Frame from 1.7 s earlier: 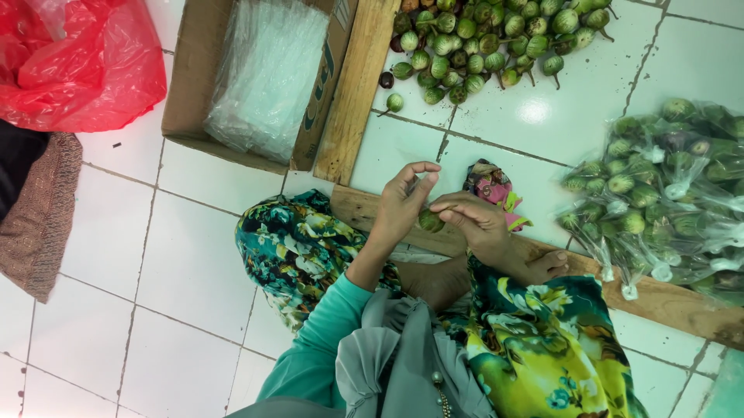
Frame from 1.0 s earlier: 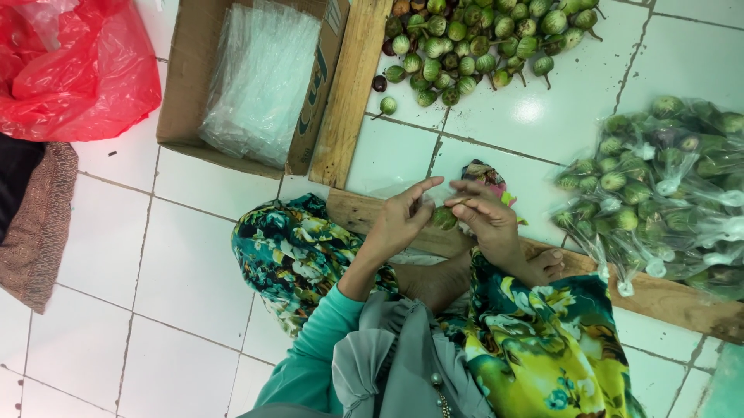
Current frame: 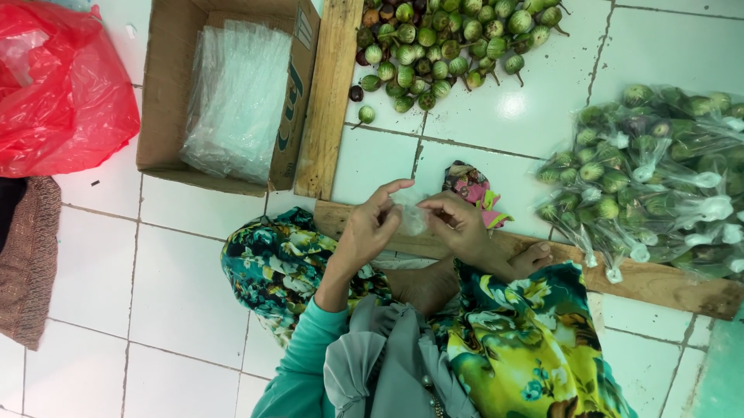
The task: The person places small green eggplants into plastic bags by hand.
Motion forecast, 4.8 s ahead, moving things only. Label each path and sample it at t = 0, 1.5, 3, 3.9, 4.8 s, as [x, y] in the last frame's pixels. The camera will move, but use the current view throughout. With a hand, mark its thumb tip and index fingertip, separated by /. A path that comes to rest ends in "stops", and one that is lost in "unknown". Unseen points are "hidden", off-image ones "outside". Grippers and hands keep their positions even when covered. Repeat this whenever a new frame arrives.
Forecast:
clear plastic bag: [409, 216] [357, 191] stops
pink patterned cloth: [472, 192] [468, 203] [502, 201] [444, 223] [432, 238]
small green eggplant: hidden hidden [442, 195] [434, 214] [405, 223]
left hand: [396, 211]/[408, 185] [437, 96]/[442, 90] [431, 189]/[439, 182] [433, 198]/[432, 212] [385, 208]/[374, 198]
right hand: [428, 214]/[419, 204] [467, 206]/[462, 188] [505, 198]/[520, 170] [442, 210]/[450, 196] [414, 217]/[408, 211]

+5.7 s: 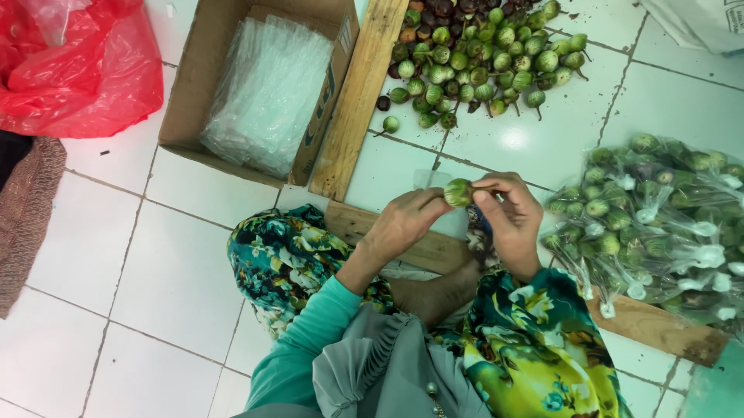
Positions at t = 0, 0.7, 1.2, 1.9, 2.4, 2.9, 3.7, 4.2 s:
clear plastic bag: [430, 186] [434, 197] [367, 173] stops
pink patterned cloth: [480, 232] [480, 232] [489, 218] [482, 223] [481, 213] [500, 211] [469, 226] [502, 220]
small green eggplant: [458, 193] [435, 203] [378, 181] [386, 182] stops
small green eggplant: hidden hidden hidden hidden hidden [470, 218] [457, 223] [445, 224]
left hand: [448, 204]/[452, 205] [428, 209]/[441, 207] [339, 135]/[342, 125] [425, 113]/[412, 104] [468, 201]/[466, 213] [467, 212]/[474, 212] [460, 206]/[460, 229] [447, 209]/[449, 230]
right hand: [477, 189]/[475, 183] [450, 202]/[444, 188] [476, 239]/[474, 218] [476, 243]/[464, 229] [469, 213]/[475, 191] [507, 210]/[501, 191] [463, 221]/[475, 215] [500, 217]/[510, 198]

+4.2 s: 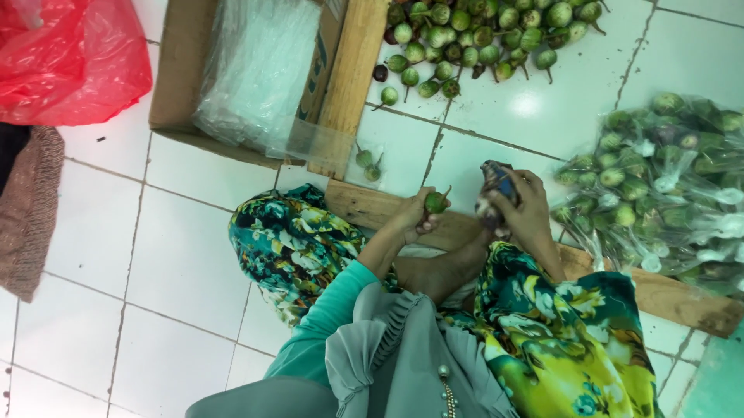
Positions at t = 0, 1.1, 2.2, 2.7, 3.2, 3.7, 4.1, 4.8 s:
clear plastic bag: [330, 149] [376, 158] [442, 153] [427, 182] [406, 166] [406, 264] [450, 268] [455, 226]
pink patterned cloth: [496, 195] [483, 234] stops
left hand: [437, 186]/[438, 208] [395, 176]/[400, 172] [445, 180]/[445, 176] [431, 167]/[426, 140] [460, 167]/[455, 140] [446, 249]/[443, 253] [451, 254]/[431, 265] [462, 219]/[458, 240]
right hand: [492, 192]/[504, 171] [460, 198]/[467, 197] [442, 148]/[453, 153] [442, 160]/[444, 159] [378, 146]/[404, 149] [462, 214]/[519, 190] [480, 234]/[455, 140] [439, 225]/[438, 183]

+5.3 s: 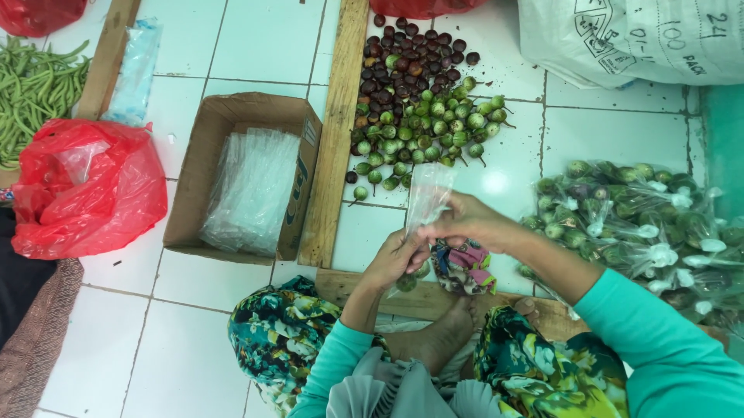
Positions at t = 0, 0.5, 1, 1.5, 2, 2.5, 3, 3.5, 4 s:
clear plastic bag: [422, 226] [411, 222] [421, 228] [420, 232] [407, 244] [396, 242] [398, 249] [413, 238] [423, 227]
left hand: [422, 228]/[426, 248] [409, 223]/[425, 232] [420, 227]/[433, 240] [414, 221]/[435, 235] [414, 221]/[421, 241] [399, 227]/[410, 236] [401, 225]/[412, 232] [413, 214]/[413, 193] [417, 215]/[417, 212]
right hand: [427, 237]/[416, 199] [454, 182]/[445, 152] [442, 183]/[441, 182] [442, 181]/[443, 178] [436, 220]/[415, 212] [487, 158]/[471, 145] [431, 236]/[437, 248] [419, 212]/[422, 211] [423, 212]/[420, 210]

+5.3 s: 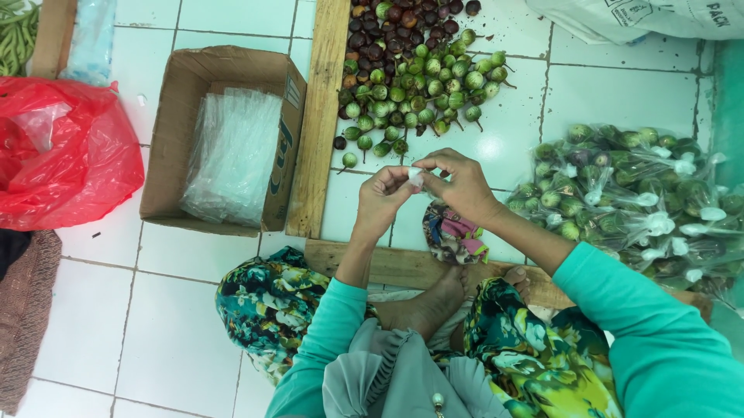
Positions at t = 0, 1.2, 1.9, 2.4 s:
clear plastic bag: [416, 183] [518, 176] [655, 223] [610, 212]
left hand: [417, 186]/[416, 174] [527, 197]/[519, 155] [626, 225]/[638, 204] [512, 218]/[517, 203]
right hand: [421, 173]/[415, 162] [532, 162]/[531, 148] [661, 228]/[664, 219] [528, 219]/[525, 204]

